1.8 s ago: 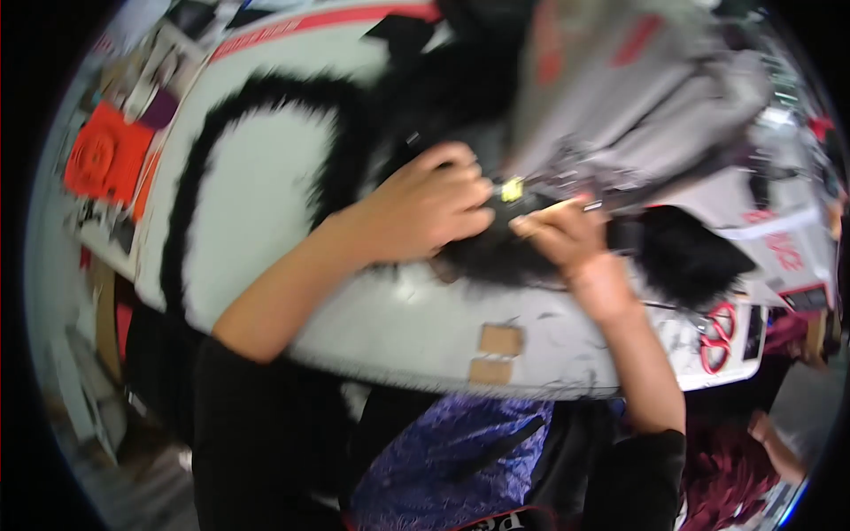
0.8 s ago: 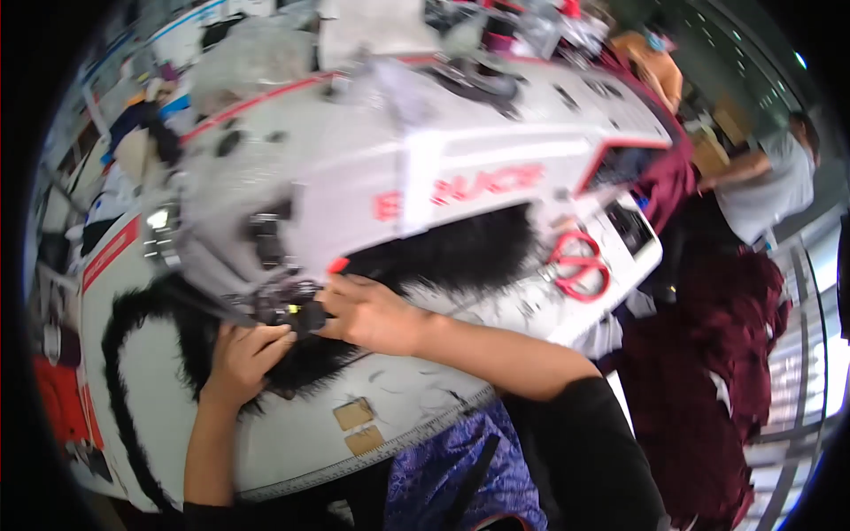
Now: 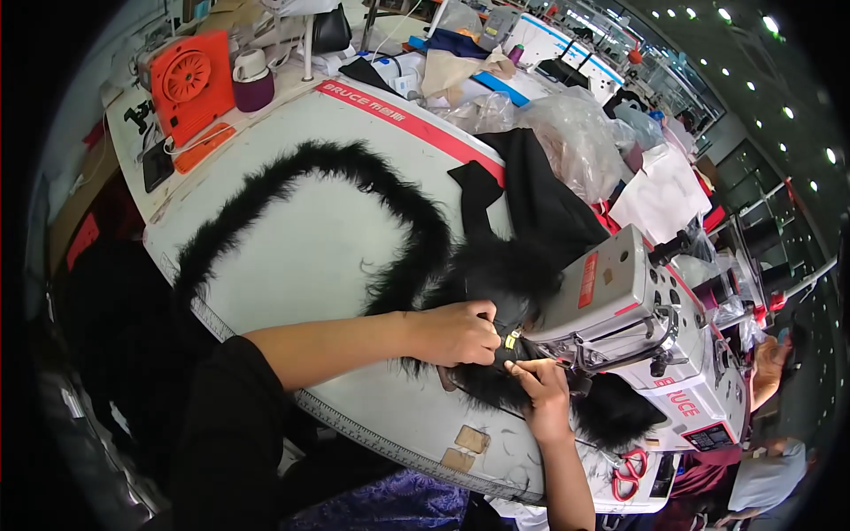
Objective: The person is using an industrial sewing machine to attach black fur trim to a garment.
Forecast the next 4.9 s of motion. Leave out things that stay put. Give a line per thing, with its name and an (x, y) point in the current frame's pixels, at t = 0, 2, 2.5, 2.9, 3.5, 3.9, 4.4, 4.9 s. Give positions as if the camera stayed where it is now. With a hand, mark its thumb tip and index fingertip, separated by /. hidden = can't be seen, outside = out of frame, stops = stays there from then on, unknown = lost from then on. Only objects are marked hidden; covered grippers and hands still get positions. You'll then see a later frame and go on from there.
left hand: (473, 359)/(479, 357) (482, 337)/(500, 341) (468, 351)/(499, 341) (459, 354)/(501, 339) (455, 358)/(497, 346) (475, 352)/(491, 346) (476, 348)/(491, 345) (482, 346)/(498, 346)
right hand: (527, 392)/(509, 363) (534, 394)/(531, 356) (523, 409)/(514, 389) (525, 388)/(519, 356) (526, 390)/(520, 361) (528, 395)/(520, 366) stops

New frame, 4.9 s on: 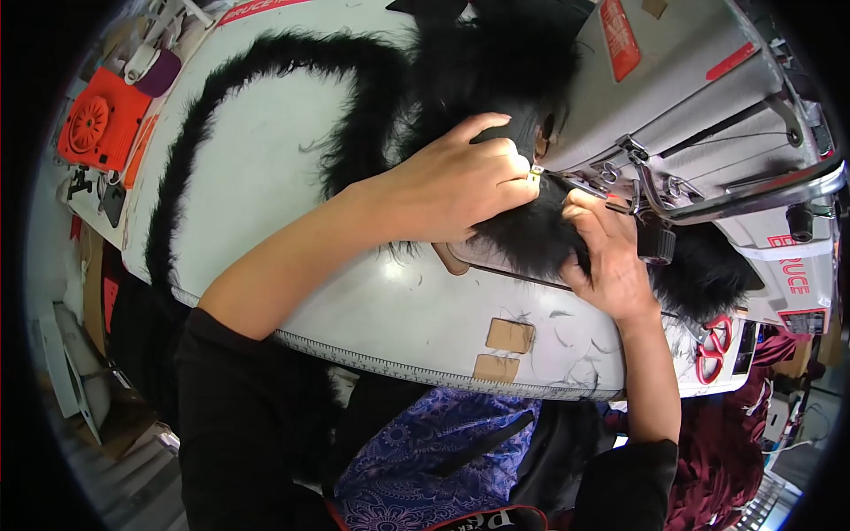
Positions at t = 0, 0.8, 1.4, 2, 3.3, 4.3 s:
black garment with black fur trim: (489, 90) (491, 92) (493, 85) (494, 81) (459, 121) (465, 119)
left hand: (499, 198)/(520, 194) (492, 201)/(510, 200) (496, 189)/(515, 186) (499, 191)/(516, 187) (475, 231)/(524, 205) (456, 220)/(476, 217)
right hand: (574, 257)/(566, 218) (582, 255)/(548, 201) (580, 251)/(553, 196) (581, 251)/(555, 194) (564, 208)/(566, 206) (563, 268)/(561, 230)

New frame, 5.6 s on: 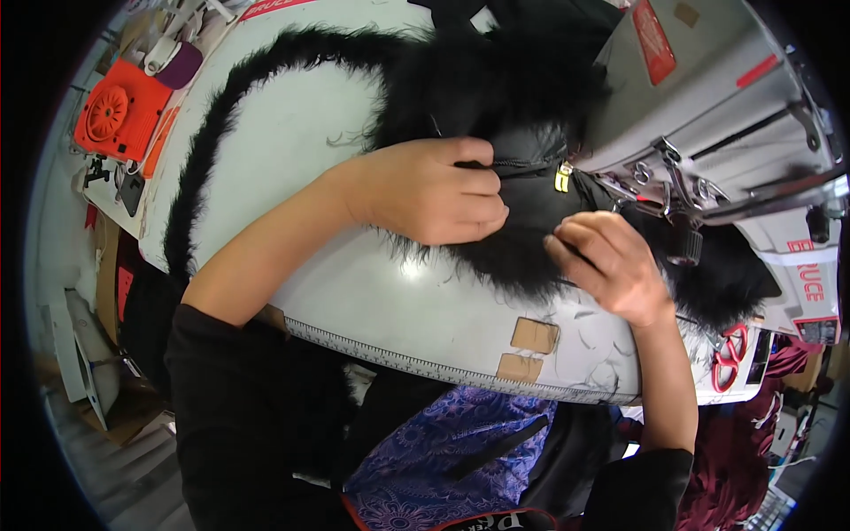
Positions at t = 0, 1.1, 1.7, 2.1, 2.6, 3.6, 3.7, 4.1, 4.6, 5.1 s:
black garment with black fur trim: (489, 113) (485, 103) (473, 120) (466, 120) (472, 117) (462, 120) (460, 122) (467, 113) (461, 116) (459, 116)
left hand: (487, 208)/(491, 211) (488, 226)/(526, 215) (506, 225)/(509, 222) (482, 242)/(517, 217) (475, 217)/(511, 204) (493, 224)/(515, 218) (495, 225)/(516, 221) (486, 214)/(514, 208) (474, 210)/(503, 199) (483, 214)/(513, 204)
right hand: (565, 261)/(554, 243) (585, 263)/(561, 218) (563, 263)/(550, 226) (559, 251)/(545, 207) (554, 229)/(544, 204) (555, 251)/(542, 206) (555, 255)/(540, 210) (552, 242)/(541, 203) (543, 232)/(534, 199) (544, 221)/(535, 204)

